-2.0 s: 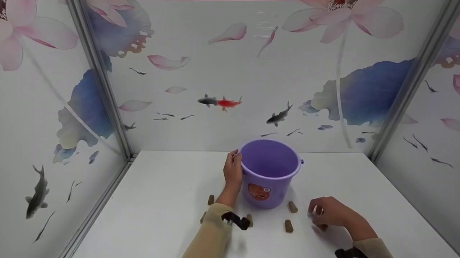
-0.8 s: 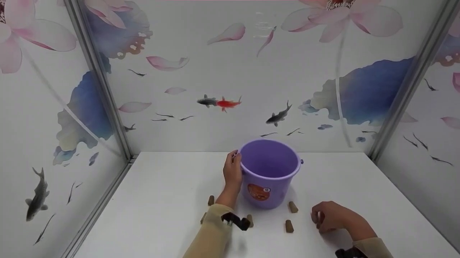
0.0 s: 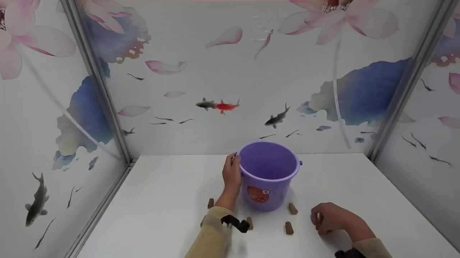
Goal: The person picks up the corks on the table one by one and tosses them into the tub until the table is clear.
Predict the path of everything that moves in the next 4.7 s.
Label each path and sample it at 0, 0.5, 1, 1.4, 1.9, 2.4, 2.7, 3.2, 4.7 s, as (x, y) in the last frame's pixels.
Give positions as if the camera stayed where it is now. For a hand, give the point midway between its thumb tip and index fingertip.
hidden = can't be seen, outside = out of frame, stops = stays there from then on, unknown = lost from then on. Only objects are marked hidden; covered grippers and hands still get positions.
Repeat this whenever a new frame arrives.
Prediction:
small brown cork: (321, 229) (320, 228) (314, 225) (311, 210) (312, 200) (310, 190) (309, 185) (310, 178) (305, 161)
right hand: (321, 228) (320, 228) (315, 224) (311, 213) (309, 202) (309, 190) (309, 184) (309, 177) (306, 160)

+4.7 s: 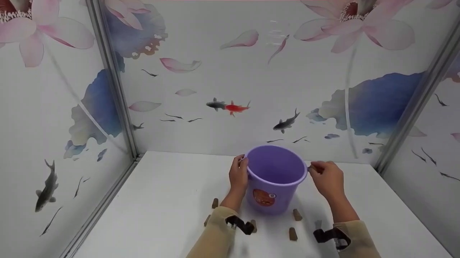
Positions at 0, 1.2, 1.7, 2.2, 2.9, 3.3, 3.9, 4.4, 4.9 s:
small brown cork: (313, 168) (296, 154) (285, 152) (282, 152) (282, 153) hidden hidden hidden hidden
right hand: (314, 166) (298, 153) (287, 151) (283, 152) (283, 153) (285, 153) (291, 157) (304, 162) (317, 172)

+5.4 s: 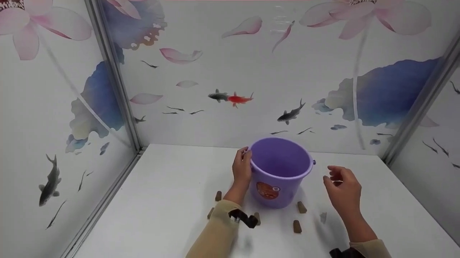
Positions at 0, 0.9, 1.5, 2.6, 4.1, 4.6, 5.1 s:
right hand: (328, 172) (314, 185) (307, 192) (301, 201) (304, 205) stops

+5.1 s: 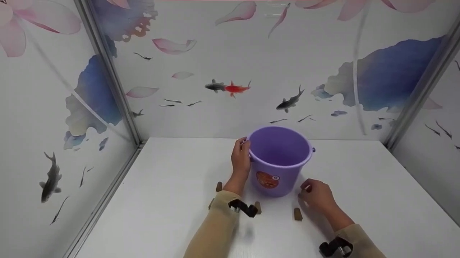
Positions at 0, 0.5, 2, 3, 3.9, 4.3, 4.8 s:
small brown cork: (303, 193) (305, 187) (325, 162) (327, 143) (318, 130) (311, 130) (300, 131)
right hand: (304, 192) (305, 187) (325, 160) (326, 142) (319, 129) (313, 129) (301, 130)

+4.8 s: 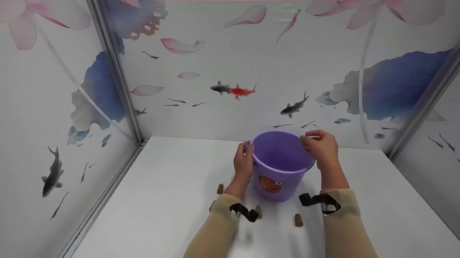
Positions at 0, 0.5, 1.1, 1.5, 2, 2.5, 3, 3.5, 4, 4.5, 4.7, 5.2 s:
small brown cork: (304, 138) (295, 139) (289, 141) hidden hidden hidden hidden hidden hidden hidden hidden hidden
right hand: (305, 136) (296, 140) (291, 141) (290, 141) (292, 142) (296, 145) (302, 154) (305, 164) (309, 177) (302, 188) (300, 191) (296, 197)

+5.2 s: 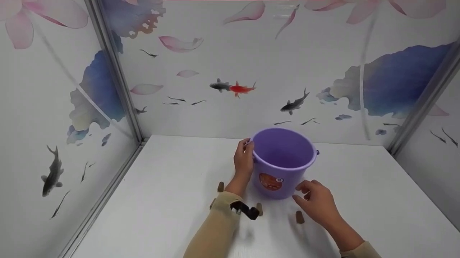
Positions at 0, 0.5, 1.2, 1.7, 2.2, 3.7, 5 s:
small brown cork: (300, 217) (300, 217) (300, 217) (300, 217) hidden (295, 212) (287, 205)
right hand: (297, 194) (295, 201) (294, 205) (294, 209) (296, 212) (298, 214) (289, 207)

